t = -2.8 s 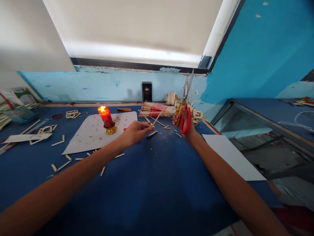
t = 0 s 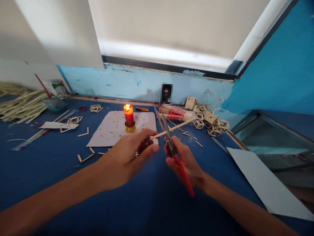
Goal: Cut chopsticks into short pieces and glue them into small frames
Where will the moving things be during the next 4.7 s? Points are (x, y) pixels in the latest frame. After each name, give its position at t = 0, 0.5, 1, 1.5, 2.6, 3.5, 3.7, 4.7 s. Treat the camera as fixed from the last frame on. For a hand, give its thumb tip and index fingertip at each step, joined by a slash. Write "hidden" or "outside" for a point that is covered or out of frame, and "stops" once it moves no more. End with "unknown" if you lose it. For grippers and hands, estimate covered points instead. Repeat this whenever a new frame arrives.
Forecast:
scissors with red and yellow handles: (171, 145) (173, 146) (169, 144) (177, 132) (182, 140) stops
wooden chopstick: (174, 128) (183, 128) (175, 124) (128, 96) (150, 162) (151, 166) (150, 167) (155, 158)
left hand: (158, 145)/(159, 140) (163, 142)/(161, 151) (159, 132)/(157, 142) (125, 116)/(129, 125) (144, 165)/(149, 161) (147, 167)/(145, 177) (146, 168)/(143, 180) (134, 153)/(140, 148)
right hand: (164, 159)/(170, 154) (164, 165)/(163, 154) (159, 157)/(164, 150) (175, 145)/(181, 137) (155, 163)/(152, 163) (153, 166)/(157, 173) (154, 166)/(157, 174) (159, 160)/(153, 160)

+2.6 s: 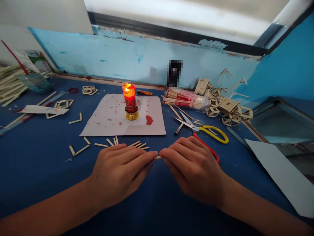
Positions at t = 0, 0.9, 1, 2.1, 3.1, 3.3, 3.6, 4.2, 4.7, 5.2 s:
wooden chopstick: (158, 157) (159, 161) (159, 162) (164, 152) (161, 161) (162, 162) (163, 166) (165, 159) (167, 161) (164, 149)
short chopstick piece: hidden hidden hidden hidden (152, 150) (156, 161) (159, 167) (157, 163) (157, 164) (154, 154)
left hand: (151, 161)/(157, 156) (155, 163)/(152, 173) (154, 164)/(150, 177) (138, 146)/(145, 140) (150, 151)/(148, 154) (159, 161)/(155, 165) (163, 168)/(163, 177) (162, 168)/(165, 172) (161, 168)/(164, 174) (156, 159)/(160, 164)
right hand: (166, 160)/(161, 159) (162, 162)/(167, 169) (163, 162)/(167, 171) (169, 155)/(162, 154) (164, 162)/(162, 160) (164, 163)/(160, 158) (164, 169)/(159, 164) (188, 132)/(192, 132) (200, 141)/(208, 135) unknown

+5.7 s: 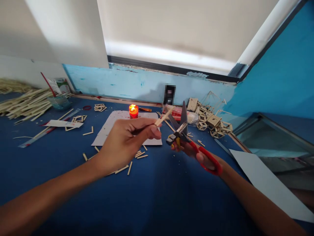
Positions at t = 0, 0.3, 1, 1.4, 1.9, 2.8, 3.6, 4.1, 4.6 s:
scissors with red and yellow handles: (180, 134) (182, 142) (180, 140) (183, 132) (191, 120) (309, 96) (308, 121) (216, 119) (189, 139)
wooden chopstick: (164, 118) (178, 133) (159, 111) (178, 128) (186, 112) (220, 112) (224, 119) (180, 135) (169, 151)
black marker pen: (176, 133) (175, 149) (164, 138) hidden hidden hidden hidden hidden (204, 142)
short chopstick piece: (158, 123) (174, 135) (153, 116) (172, 130) hidden hidden hidden (178, 141) hidden
left hand: (158, 126)/(161, 134) (171, 137)/(174, 147) (155, 120)/(158, 126) (172, 132)/(175, 137) (185, 119)/(186, 122) (225, 115)/(222, 120) (226, 124)/(221, 124) (181, 145)/(182, 146) (168, 161)/(169, 163)
right hand: (198, 160)/(173, 140) (196, 182)/(171, 135) (175, 157)/(175, 134) (175, 143)/(181, 128) (185, 127)/(198, 118) (288, 103)/(309, 101) (288, 122)/(288, 127) (213, 125)/(191, 130) (180, 149)/(174, 144)

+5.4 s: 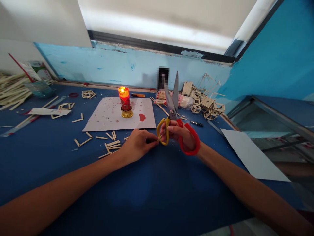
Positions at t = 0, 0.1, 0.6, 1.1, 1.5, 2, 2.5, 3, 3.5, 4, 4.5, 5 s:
scissors with red and yellow handles: (174, 116) (175, 116) (170, 116) (173, 115) (171, 117) (171, 120) (165, 125) (164, 126) (165, 130) (169, 125) (166, 131) (166, 131)
wooden chopstick: (160, 138) (160, 138) (161, 135) (126, 106) (131, 118) (134, 124) (139, 98) (161, 104) (161, 105) (165, 111) stops
short chopstick piece: hidden hidden hidden (128, 112) (130, 123) (130, 127) (139, 119) (153, 107) hidden hidden hidden hidden
left hand: (158, 142)/(161, 144) (158, 142)/(162, 143) (158, 143)/(162, 143) (130, 116)/(132, 113) (133, 127)/(133, 132) (130, 129)/(133, 132) (131, 109)/(133, 112) (148, 109)/(147, 120) (149, 112)/(151, 118) (125, 129)/(126, 130) (151, 120)/(152, 131) (152, 122)/(154, 130)
right hand: (167, 128)/(163, 130) (166, 127)/(164, 131) (163, 127)/(159, 130) (173, 122)/(163, 128) (172, 125)/(161, 131) (165, 132)/(162, 130) (160, 137)/(159, 132) (159, 137)/(161, 137) (156, 139)/(162, 138) (166, 139)/(166, 136) (159, 142)/(164, 141) (159, 140)/(161, 140)

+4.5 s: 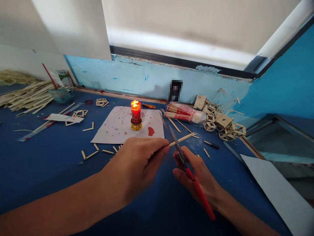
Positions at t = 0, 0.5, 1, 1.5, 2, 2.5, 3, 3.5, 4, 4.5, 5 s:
scissors with red and yellow handles: (182, 157) (182, 159) (178, 155) (169, 157) stops
wooden chopstick: (182, 140) (183, 139) (181, 136) (136, 111) (158, 153) (158, 167) (161, 167) (161, 170) (167, 156) (163, 164) (156, 165)
left hand: (168, 147)/(167, 159) (168, 149)/(169, 157) (170, 144)/(169, 160) (131, 117)/(132, 125) (147, 156)/(152, 154) (156, 166)/(157, 169) (156, 170)/(154, 177) (154, 173)/(149, 185) (140, 146)/(132, 154) (139, 151)/(142, 150) (134, 150)/(135, 153)
right hand: (173, 170)/(178, 166) (174, 169)/(174, 165) (168, 180)/(165, 148) (173, 172)/(175, 154) (176, 162)/(173, 148) (167, 168)/(164, 171) (164, 168)/(167, 177) (163, 172)/(168, 182) (169, 158)/(168, 160) (164, 163)/(164, 162) (162, 168)/(159, 167)

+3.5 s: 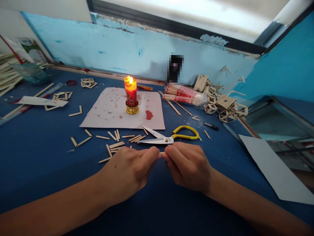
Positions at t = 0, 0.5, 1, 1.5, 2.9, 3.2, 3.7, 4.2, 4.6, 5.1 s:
wooden chopstick: (162, 153) (167, 139) (163, 147) (156, 149) (153, 154) (152, 157) (152, 156) hidden hidden hidden
left hand: (155, 157)/(149, 169) (137, 130)/(128, 138) (136, 135)/(139, 134) (130, 134)/(132, 138) (156, 153)/(160, 144) (156, 157)/(158, 151) (151, 157)/(157, 147) (151, 159)/(159, 149) (117, 139)/(120, 136) (111, 144)/(110, 147)
right hand: (164, 155)/(169, 165) (170, 141)/(168, 143) (165, 146)/(164, 145) (163, 151)/(159, 150) (153, 153)/(153, 151) (153, 156)/(152, 155) (151, 159)/(151, 160) (149, 160)/(150, 163) (168, 145)/(173, 136) (177, 155)/(175, 138)

